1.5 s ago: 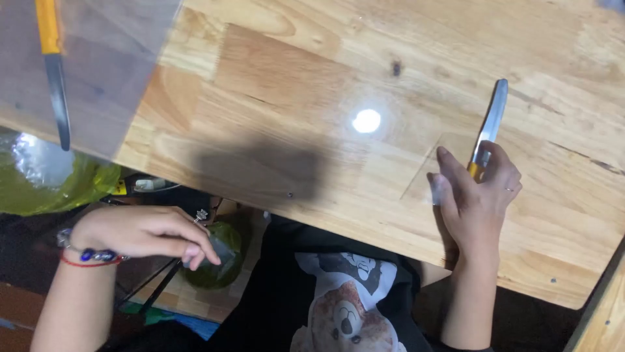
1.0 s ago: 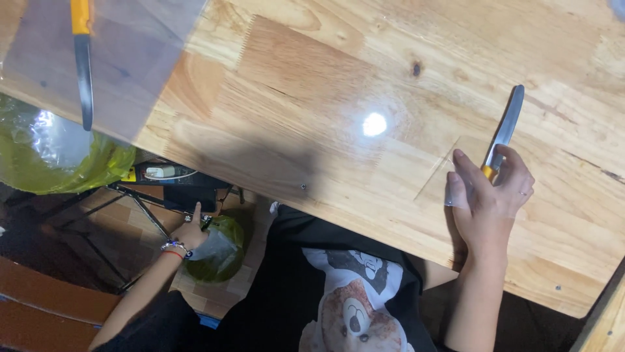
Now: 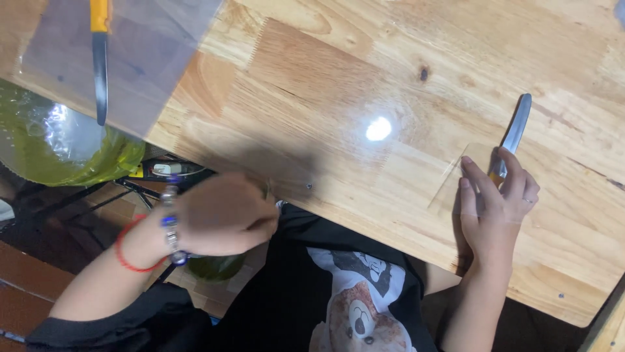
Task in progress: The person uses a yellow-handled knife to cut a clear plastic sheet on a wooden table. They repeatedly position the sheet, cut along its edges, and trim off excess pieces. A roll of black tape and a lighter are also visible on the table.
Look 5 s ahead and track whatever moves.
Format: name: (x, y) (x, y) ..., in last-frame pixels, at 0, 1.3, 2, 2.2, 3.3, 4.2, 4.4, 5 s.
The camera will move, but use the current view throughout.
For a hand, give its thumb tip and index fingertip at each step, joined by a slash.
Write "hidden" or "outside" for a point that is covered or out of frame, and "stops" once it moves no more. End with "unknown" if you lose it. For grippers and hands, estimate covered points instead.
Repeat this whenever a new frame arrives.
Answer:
yellow-handled knife: (501, 168) (501, 168) (501, 168) (501, 168) (516, 168) (551, 163) stops
small clear plastic sheet: (474, 186) (482, 185) (472, 192) (482, 186) (429, 171) (428, 154) (430, 152) (430, 149)
left hand: (278, 224)/(244, 235) (289, 240)/(275, 247) (443, 192)/(474, 171) (449, 192)/(489, 151) (422, 177)/(431, 162) (409, 169)/(426, 148) (412, 155)/(427, 131) (413, 144)/(444, 134)
right hand: (469, 178)/(461, 165) (473, 179)/(464, 164) (466, 179)/(456, 176) (462, 178)/(458, 171) (457, 186)/(488, 182) (424, 189)/(443, 169) (418, 194)/(440, 163) (437, 184)/(438, 164)

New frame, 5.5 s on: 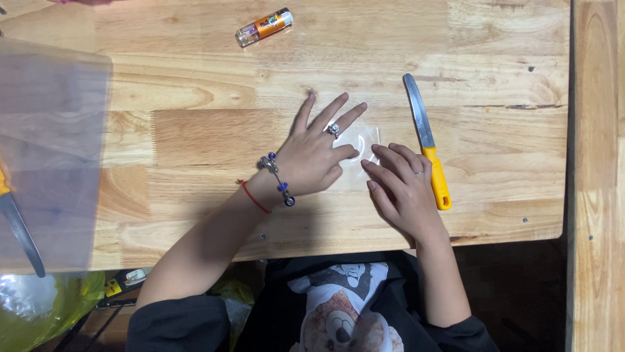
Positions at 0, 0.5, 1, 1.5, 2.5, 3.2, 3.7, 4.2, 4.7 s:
yellow-handled knife: (428, 143) (428, 143) (428, 143) (428, 143) (400, 259) (379, 219) (376, 211) (379, 211) (381, 214)
left hand: (336, 164)/(352, 156) (357, 170)/(348, 154) (356, 170)/(365, 149) (357, 167)/(380, 161) (356, 172)/(379, 159) (356, 178)/(379, 161) (351, 177)/(378, 160) (353, 177)/(380, 153) (353, 176)/(380, 152)
right hand: (370, 182)/(361, 165) (377, 165)/(372, 154) (370, 178)/(373, 140) (367, 195)/(373, 135) (407, 277)/(404, 258) (381, 237)/(381, 221) (378, 229)/(379, 214) (382, 229)/(381, 215) (384, 231)/(384, 217)

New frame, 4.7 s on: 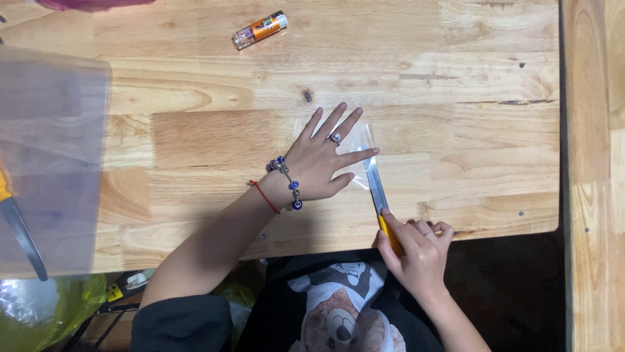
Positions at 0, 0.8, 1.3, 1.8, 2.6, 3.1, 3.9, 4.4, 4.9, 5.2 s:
yellow-handled knife: (381, 208) (378, 201) (383, 195) (388, 199) (382, 191) (385, 185) (409, 149) (424, 146) stops
small clear plastic sheet: (347, 150) (347, 149) (347, 149) (348, 149) (349, 149) (351, 148) (352, 149) (357, 149) (366, 147) (355, 137)
left hand: (352, 174)/(378, 150) (351, 176)/(375, 154) (351, 176)/(375, 152) (351, 177)/(374, 153) (352, 181)/(376, 143) (356, 181)/(375, 143) (355, 181)/(376, 144) (347, 167)/(354, 155) outside/(21, 184) outside/(0, 313)
right hand: (384, 227)/(384, 214) (379, 225)/(380, 209) (383, 217)/(385, 200) (388, 224)/(391, 206) (384, 217)/(384, 199) (386, 210)/(388, 192) (406, 173)/(410, 153) (399, 164)/(408, 137) (365, 136)/(374, 139) (363, 131)/(360, 115)

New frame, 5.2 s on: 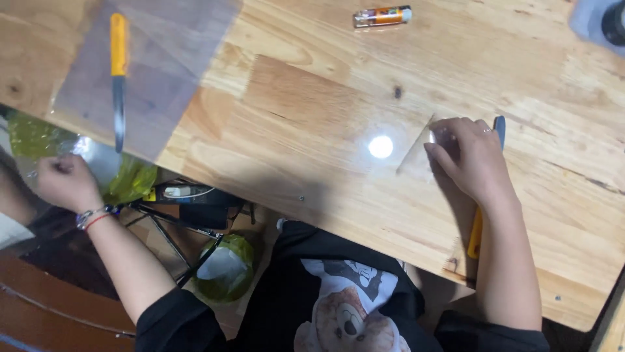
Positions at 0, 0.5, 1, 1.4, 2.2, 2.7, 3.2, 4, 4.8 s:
small clear plastic sheet: (420, 148) (435, 145) (432, 148) (424, 137) (416, 141) (415, 94) (563, 46) (612, 4) hidden
roll of black tape: (615, 23) (615, 23) (615, 23) (615, 23) (615, 23) (615, 23) (624, 23) outside outside
left hand: (67, 162)/(69, 165) (69, 134)/(29, 132) (462, 152)/(423, 105) (411, 130)/(432, 95) (400, 128)/(403, 120) (395, 127)/(399, 127) (611, 15)/(603, 15) outside (326, 13)/outside
right hand: (431, 145)/(433, 130) (428, 144)/(430, 125) (417, 161)/(427, 130) (430, 140)/(449, 98) (442, 135)/(443, 129) (457, 83)/(437, 101) outside outside outside

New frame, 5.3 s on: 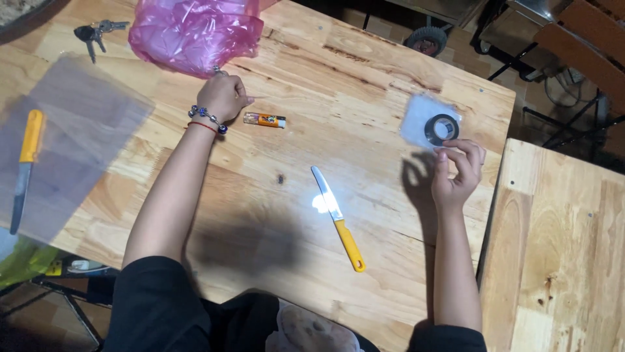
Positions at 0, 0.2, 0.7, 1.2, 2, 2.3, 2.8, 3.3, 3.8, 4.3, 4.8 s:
yellow-handled knife: (338, 219) (338, 219) (354, 197) (364, 206) stops
small clear plastic sheet: (244, 108) (237, 88) (299, 213) (318, 220) (306, 226) (300, 226) (284, 222) (279, 224) (281, 219) (287, 228) (290, 229)
left hand: (250, 101)/(241, 98) (236, 70)/(229, 70) (295, 213)/(310, 194) (284, 213)/(305, 186) (292, 228)/(310, 220) (289, 220)/(307, 209) (291, 216)/(289, 200) (284, 197)/(289, 191) (301, 245)/(313, 235) (287, 233)/(290, 222) (287, 246)/(291, 223)
right hand: (441, 152)/(435, 153) (368, 211)/(367, 202) (336, 211)/(334, 207) (334, 221)/(334, 203) (321, 223)/(324, 220) (315, 226)/(319, 222) (290, 247)/(290, 231) (292, 243)/(291, 228) (295, 247)/(303, 241) (300, 241)/(293, 229) (300, 233)/(299, 228)

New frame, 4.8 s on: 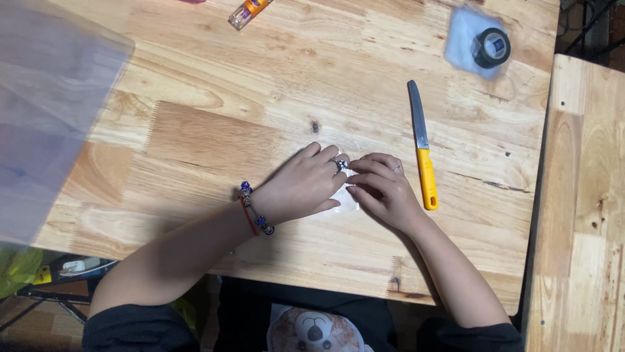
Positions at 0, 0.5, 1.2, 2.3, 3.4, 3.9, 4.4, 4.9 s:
yellow-handled knife: (422, 146) (422, 146) (422, 146) (385, 275) (371, 241) (358, 224) (365, 220) (360, 215)
left hand: (338, 205)/(338, 178) (342, 207)/(346, 165) (339, 208)/(348, 169) (339, 211)/(338, 176) (339, 212)/(343, 173) (340, 212)/(345, 173) (339, 211)/(346, 171) (339, 211)/(348, 165)
right hand: (350, 188)/(347, 183) (345, 193)/(347, 174) (345, 220)/(345, 160) (398, 299)/(390, 279) (379, 265)/(374, 246) (367, 251)/(361, 230) (375, 246)/(369, 225) (369, 241)/(363, 220)

